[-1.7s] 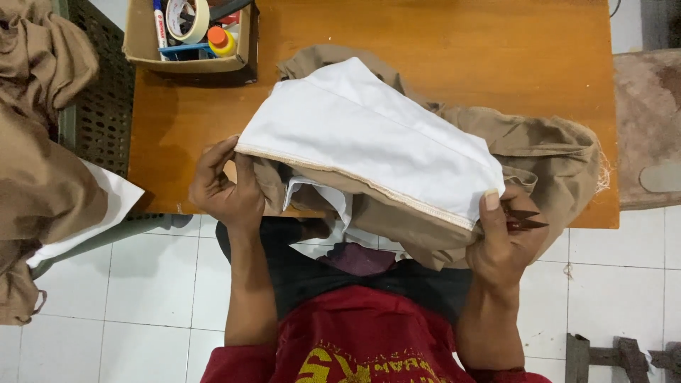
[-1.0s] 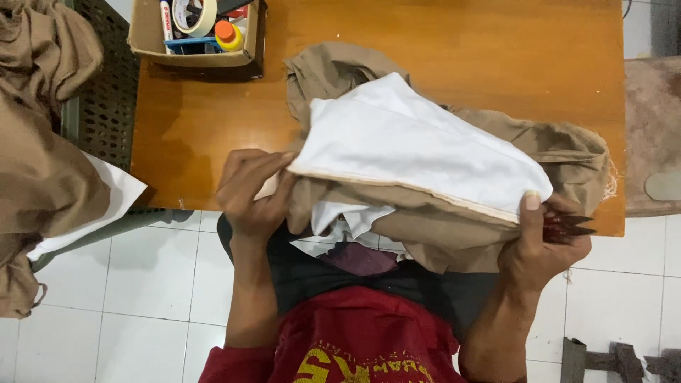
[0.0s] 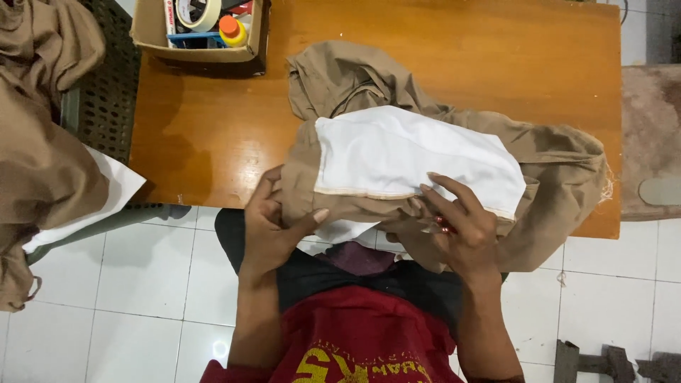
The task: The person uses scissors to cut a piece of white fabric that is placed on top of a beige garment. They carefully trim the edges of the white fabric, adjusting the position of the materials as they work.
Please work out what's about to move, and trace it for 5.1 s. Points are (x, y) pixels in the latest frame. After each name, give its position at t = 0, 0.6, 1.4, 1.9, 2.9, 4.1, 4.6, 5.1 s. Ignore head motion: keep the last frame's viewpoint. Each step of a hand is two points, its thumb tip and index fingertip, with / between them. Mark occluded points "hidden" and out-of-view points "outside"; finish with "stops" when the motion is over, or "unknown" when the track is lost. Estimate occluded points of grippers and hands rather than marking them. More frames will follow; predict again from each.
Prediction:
beige trousers with white pocket linings: (431, 160) (434, 162) (432, 164) (429, 165) (437, 161) (462, 169) (437, 166) (445, 162)
red-handled thread snips: (441, 224) (414, 231) (398, 212) (419, 209) (466, 200) (482, 270) (561, 221) (639, 174)
left hand: (323, 215)/(296, 171) (328, 194)/(301, 159) (330, 187)/(322, 182) (320, 189)/(317, 190) (331, 216)/(336, 203) (314, 114)/(345, 127) (260, 72)/(291, 87) (309, 78)/(287, 122)
right hand: (427, 205)/(422, 190) (394, 208)/(396, 192) (383, 192)/(379, 191) (394, 193)/(391, 188) (440, 167)/(444, 169) (440, 234)/(500, 236) (541, 214)/(555, 204) (598, 139)/(598, 137)

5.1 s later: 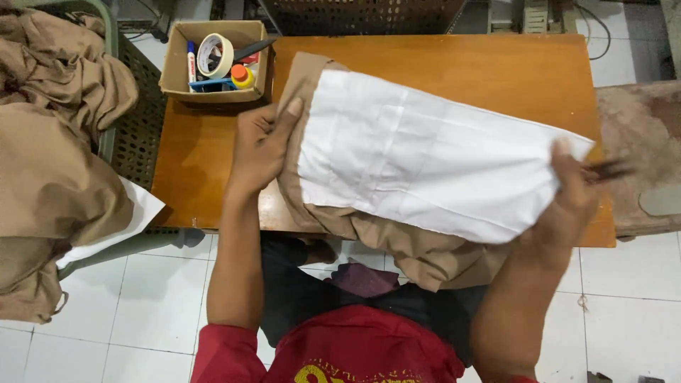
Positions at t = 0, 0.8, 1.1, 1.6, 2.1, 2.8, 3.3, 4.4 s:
beige trousers with white pocket linings: (420, 170) (404, 174) (401, 175) (414, 181) (413, 179) (409, 183) (415, 178) (410, 170)
red-handled thread snips: (598, 172) (547, 218) (554, 243) (331, 231) (356, 214) (445, 184) (438, 232) (419, 215)
left hand: (298, 104)/(281, 141) (318, 168)/(318, 152) (317, 162)/(315, 153) (308, 212)/(288, 189) (321, 216)/(315, 245) (286, 184)/(303, 194) (298, 184)/(315, 190) (287, 187)/(296, 189)
right hand: (556, 144)/(559, 143) (505, 198)/(538, 170) (513, 216)/(540, 196) (312, 218)/(312, 217) (322, 201)/(324, 193) (415, 159)/(419, 170) (427, 201)/(423, 214) (403, 182)/(400, 216)

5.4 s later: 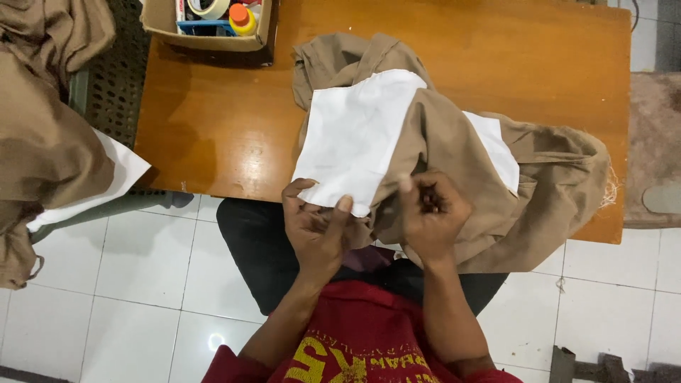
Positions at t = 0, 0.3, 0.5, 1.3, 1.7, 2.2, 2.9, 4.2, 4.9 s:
beige trousers with white pocket linings: (436, 160) (443, 161) (440, 156) (456, 158) (451, 153) (454, 151) (453, 147) (439, 155) (439, 156)
red-handled thread snips: (430, 202) (431, 224) (434, 256) (427, 226) (441, 228) (458, 200) (461, 194) (398, 214) (409, 200)
left hand: (347, 201)/(312, 184) (351, 205)/(313, 189) (369, 191)/(346, 172) (414, 188)/(412, 144) (391, 193)/(398, 180) (407, 169)/(400, 177) (398, 180)/(377, 159) (366, 191)/(353, 162) (357, 183)/(353, 157)
right hand: (402, 170)/(404, 188) (401, 198)/(406, 198) (395, 234)/(397, 215) (430, 206)/(419, 192) (439, 204)/(428, 194) (435, 181)/(433, 187) (438, 172)/(437, 192) (394, 190)/(385, 179) (402, 201)/(385, 189)

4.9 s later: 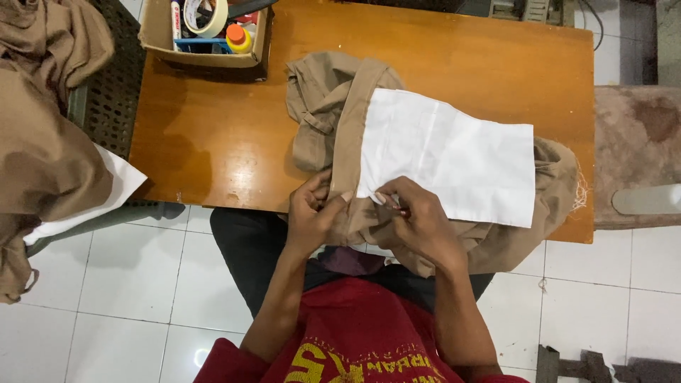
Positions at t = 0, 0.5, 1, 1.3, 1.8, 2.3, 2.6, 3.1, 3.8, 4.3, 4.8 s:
beige trousers with white pocket linings: (426, 165) (419, 171) (422, 166) (420, 168) (421, 169) (422, 170) (422, 169) (422, 170) (418, 175) (416, 161) (397, 163)
red-handled thread snips: (399, 206) (432, 139) (422, 188) (408, 216) (431, 222) (425, 227) (429, 224) (412, 218) (447, 141) (450, 142) (434, 218)
left hand: (350, 192)/(346, 168) (362, 140)/(345, 119) (378, 154)/(392, 126) (352, 167)/(363, 169) (353, 172)/(355, 177) (352, 178)/(356, 176) (343, 175)/(322, 134) (350, 173)/(351, 157) (365, 194)/(363, 180) (357, 179)/(349, 187) (250, 119)/(245, 118)
right hand: (393, 208)/(377, 197) (400, 133)/(426, 100) (407, 159)/(402, 165) (405, 187)/(390, 185) (427, 186)/(421, 188) (423, 187)/(415, 192) (420, 187)/(420, 190) (394, 189)/(408, 169) (415, 112)/(426, 107) (427, 108)/(451, 85) (424, 196)/(429, 187)

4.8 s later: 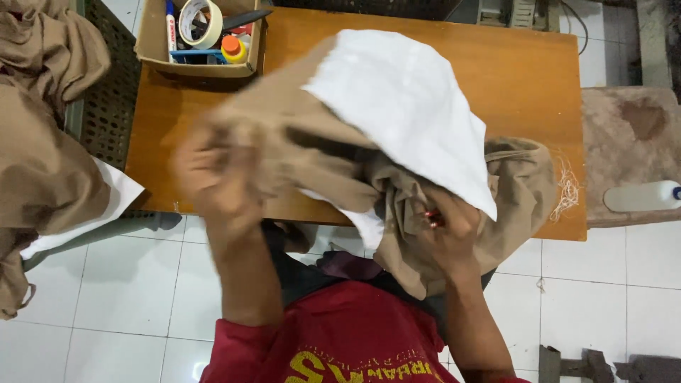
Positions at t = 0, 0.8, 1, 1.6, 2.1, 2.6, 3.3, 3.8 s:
beige trousers with white pocket linings: (392, 165) (391, 179) (376, 171) (340, 193) (372, 186) (381, 182) (389, 187) (391, 194)
red-handled thread snips: (430, 218) (370, 229) (362, 229) (444, 219) (532, 172) (426, 227) (429, 204) (364, 256)
left hand: (246, 126)/(241, 124) (260, 119)/(268, 121) (202, 112)/(205, 114) (155, 87)/(164, 95) (250, 95)/(256, 94) (264, 88)/(273, 80) (313, 136)/(307, 102) (295, 193)/(290, 181)
right hand: (419, 197)/(424, 188) (357, 233)/(365, 204) (362, 220)/(358, 204) (397, 210)/(397, 204) (503, 159)/(503, 175) (406, 198)/(420, 177) (397, 175)/(396, 177) (344, 251)/(352, 227)

